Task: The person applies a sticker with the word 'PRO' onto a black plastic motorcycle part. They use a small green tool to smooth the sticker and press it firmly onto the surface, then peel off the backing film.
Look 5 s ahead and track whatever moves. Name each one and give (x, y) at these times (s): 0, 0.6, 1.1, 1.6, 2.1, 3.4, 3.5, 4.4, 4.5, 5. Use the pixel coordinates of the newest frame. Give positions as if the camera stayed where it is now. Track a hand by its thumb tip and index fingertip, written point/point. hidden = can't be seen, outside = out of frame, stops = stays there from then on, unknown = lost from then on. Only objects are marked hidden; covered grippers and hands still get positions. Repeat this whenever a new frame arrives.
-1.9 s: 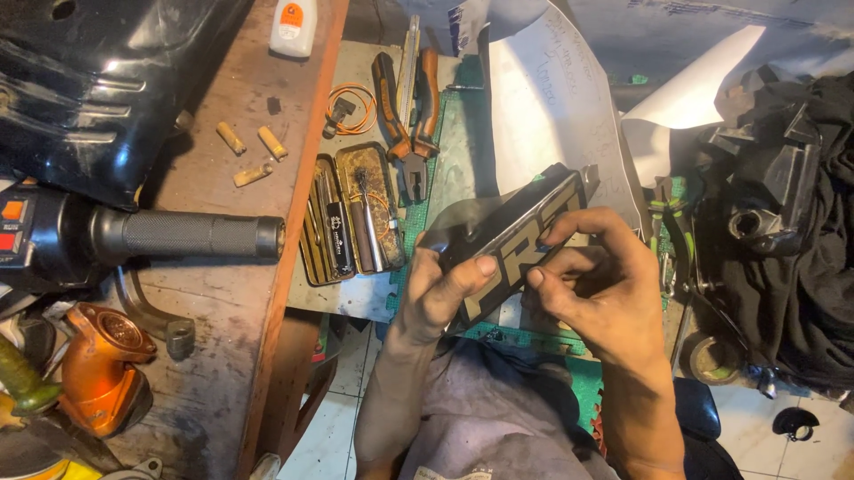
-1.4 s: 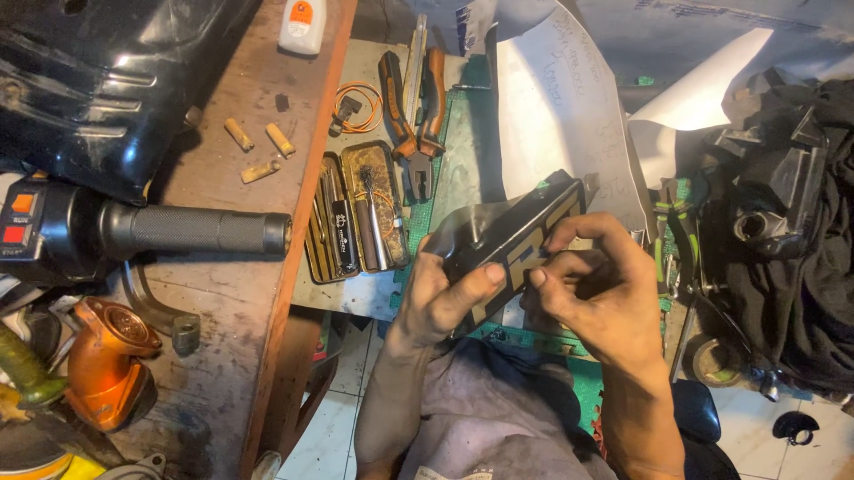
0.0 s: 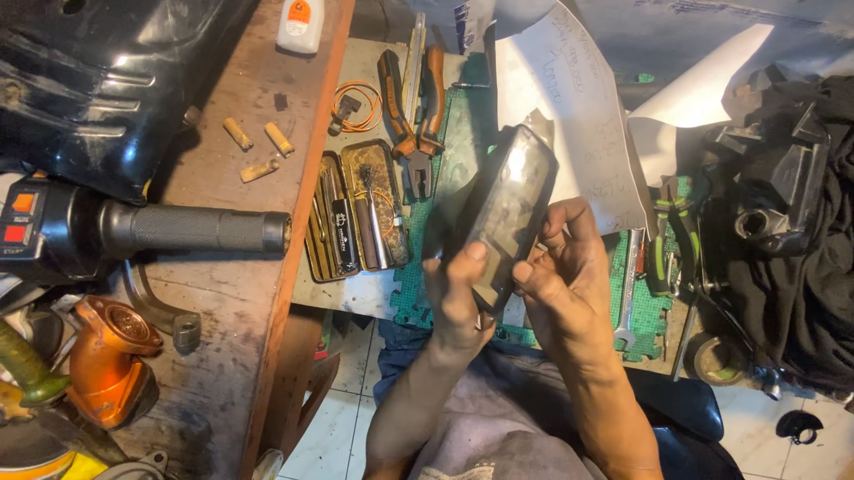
black plastic part with PRO sticker: (508, 217) (517, 225) (514, 226) (517, 227) (523, 239) (524, 245) (522, 249) (492, 242) (491, 243) (509, 254)
left hand: (502, 263)/(497, 235) (478, 252)/(511, 218) (466, 252)/(508, 217) (480, 260)/(508, 215) (469, 252)/(507, 277) (476, 270)/(494, 234) (493, 277)/(501, 241) (445, 235)/(482, 229) (439, 232)/(484, 233) (502, 263)/(478, 217)
right hand: (529, 269)/(555, 235) (529, 265)/(562, 244) (514, 276)/(557, 245) (535, 266)/(567, 245) (506, 305)/(526, 263) (513, 281)/(566, 212) (503, 292)/(558, 212) (486, 272)/(499, 246) (482, 277)/(498, 251) (491, 276)/(544, 218)

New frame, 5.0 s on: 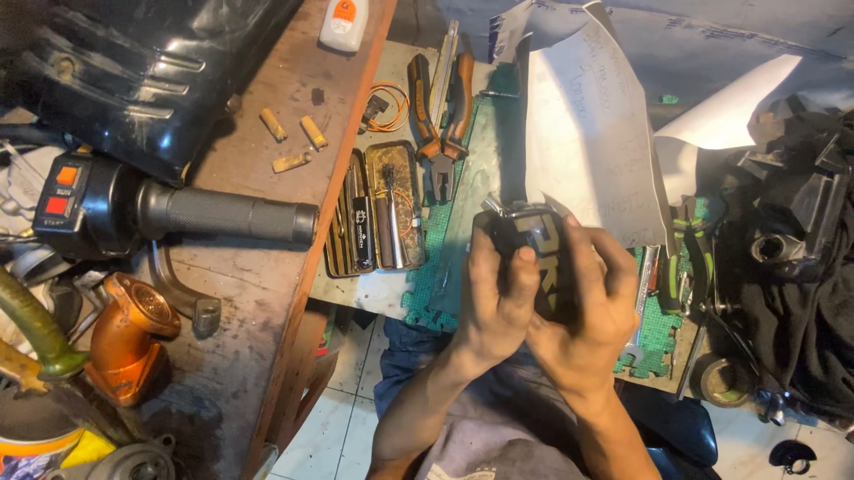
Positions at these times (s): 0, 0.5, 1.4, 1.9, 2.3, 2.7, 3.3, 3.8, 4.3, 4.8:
black plastic part with PRO sticker: (536, 256) (527, 260) (543, 275) (558, 291) (549, 295) (550, 291) (538, 287) (534, 298) (538, 308) (531, 310)
left hand: (529, 264)/(506, 217) (487, 230)/(525, 236) (538, 255)/(542, 231) (575, 295)/(559, 271) (564, 293)/(557, 272) (544, 274)/(548, 275) (548, 303)/(538, 263) (569, 307)/(538, 282) (537, 305)/(544, 290) (539, 326)/(530, 308)
right hand: (516, 276)/(577, 222) (502, 288)/(557, 229) (603, 277)/(613, 241) (579, 267)/(579, 267) (569, 274)/(575, 276) (550, 263)/(566, 267) (557, 274)/(555, 254) (547, 277)/(560, 274) (537, 294)/(556, 289) (583, 283)/(559, 265)

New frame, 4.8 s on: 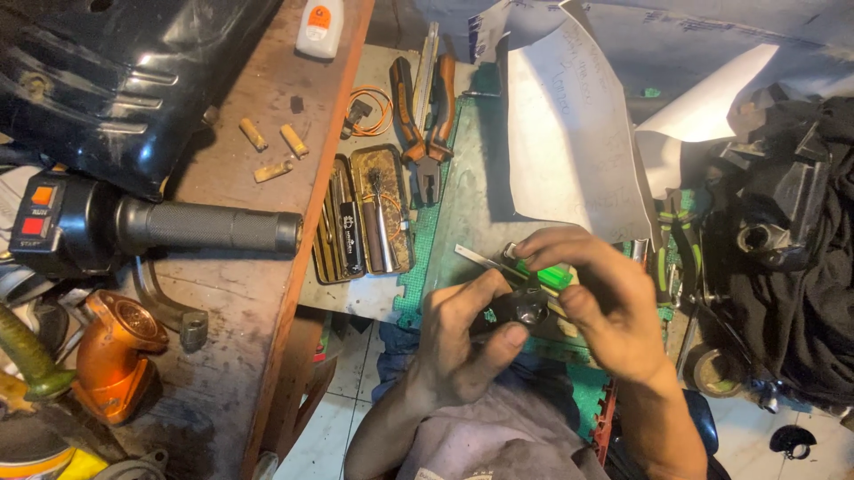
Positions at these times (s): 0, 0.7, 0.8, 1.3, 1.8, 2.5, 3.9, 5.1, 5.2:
black plastic part with PRO sticker: (514, 311) (490, 304) (502, 303) (511, 276) (512, 290) (506, 273) (457, 269) (497, 266) (497, 268)
green lighter: (544, 272) (544, 272) (544, 272) (544, 272) (544, 272) (544, 272) (533, 266) (585, 285) (566, 289)
left hand: (520, 327)/(513, 309) (447, 270)/(480, 257) (462, 287)/(487, 303) (508, 295)/(511, 232) (524, 315)/(521, 259) (521, 295)/(494, 232) (490, 296)/(439, 218) (523, 283)/(488, 218) (520, 280)/(488, 214)
right hand: (562, 283)/(541, 264) (554, 309)/(567, 258) (550, 326)/(564, 255) (527, 327)/(568, 263) (540, 324)/(546, 315) (541, 293)/(548, 268) (538, 312)/(522, 254) (555, 299)/(572, 260) (554, 298)/(569, 262)

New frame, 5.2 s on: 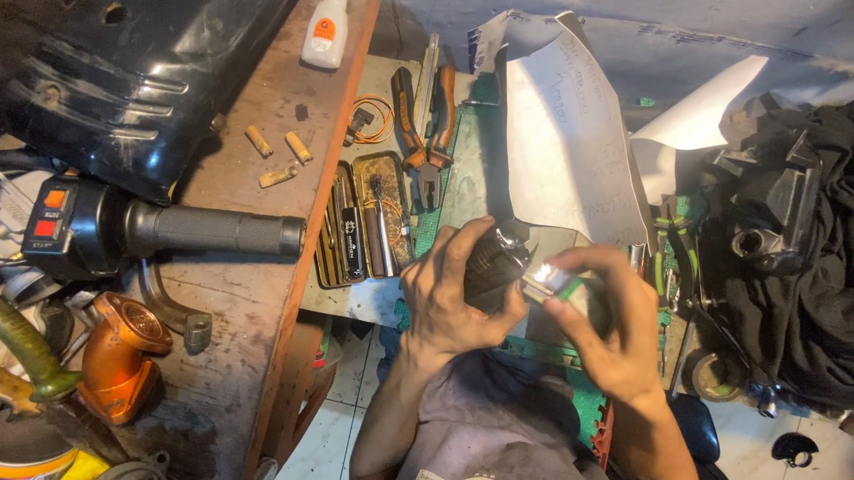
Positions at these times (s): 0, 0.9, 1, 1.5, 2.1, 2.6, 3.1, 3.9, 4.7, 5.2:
black plastic part with PRO sticker: (494, 268) (485, 261) (480, 257) (482, 258) (500, 263) (517, 277) (499, 284) (499, 284) (496, 289) (504, 281)
green lighter: (559, 287) (565, 275) (555, 272) (542, 273) hidden hidden (545, 261) stops
left hand: (516, 280)/(484, 216) (507, 282)/(478, 210) (497, 284)/(478, 206) (491, 279)/(474, 216) (535, 273)/(487, 223) (539, 285)/(504, 236) (519, 304)/(501, 254) (508, 289)/(505, 261) (503, 303)/(503, 274) (476, 267)/(490, 243)
right hand: (549, 298)/(564, 263) (541, 280)/(556, 245) (540, 282)/(546, 237) (547, 284)/(542, 240) (532, 277)/(537, 252) (549, 270)/(555, 258) (554, 292)/(540, 278) (543, 297)/(541, 286) (560, 296)/(542, 296) (544, 298)/(558, 239)

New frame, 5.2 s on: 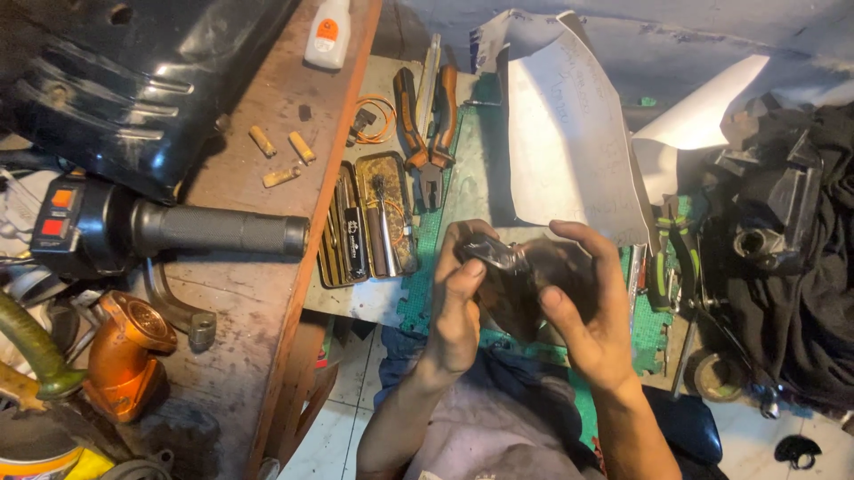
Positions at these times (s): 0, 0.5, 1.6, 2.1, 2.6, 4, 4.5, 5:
black plastic part with PRO sticker: (504, 280) (505, 267) (478, 274) (467, 275) (517, 257) (489, 269) (491, 285) (495, 292)
left hand: (477, 267)/(491, 242) (517, 285)/(497, 238) (412, 245)/(440, 227) (442, 253)/(447, 241) (486, 272)/(475, 233) (511, 279)/(483, 239) (447, 257)/(463, 227) (472, 261)/(491, 247)
right hand: (545, 297)/(559, 238) (552, 306)/(594, 245) (509, 333)/(558, 264) (504, 317)/(507, 306) (607, 265)/(577, 240) (499, 313)/(524, 287) (524, 296)/(530, 280) (525, 306)/(535, 296)

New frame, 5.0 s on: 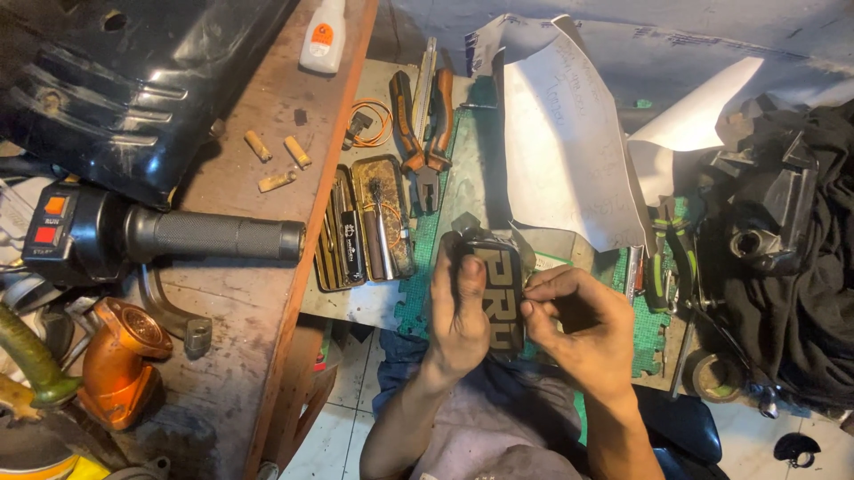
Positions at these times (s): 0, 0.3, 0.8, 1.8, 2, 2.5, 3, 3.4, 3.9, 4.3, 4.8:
black plastic part with PRO sticker: (494, 292) (500, 296) (498, 262) (519, 273) (515, 274) (514, 276) (512, 269) (521, 273) (515, 270) (520, 275) (523, 275)
left hand: (471, 261)/(490, 247) (485, 268)/(499, 256) (453, 250)/(473, 224) (524, 305)/(527, 270) (522, 306)/(525, 271) (514, 307)/(517, 285) (499, 300)/(508, 281) (517, 309)/(521, 279) (496, 297)/(507, 265) (510, 305)/(526, 276) (518, 303)/(526, 273)
right hand: (524, 306)/(534, 295) (531, 300)/(547, 295) (495, 310)/(536, 265) (518, 301)/(537, 267) (517, 305)/(535, 274) (511, 299)/(561, 260) (514, 296)/(553, 257) (526, 303)/(540, 273) (507, 302)/(561, 251) (528, 304)/(518, 268) (529, 308)/(553, 268)

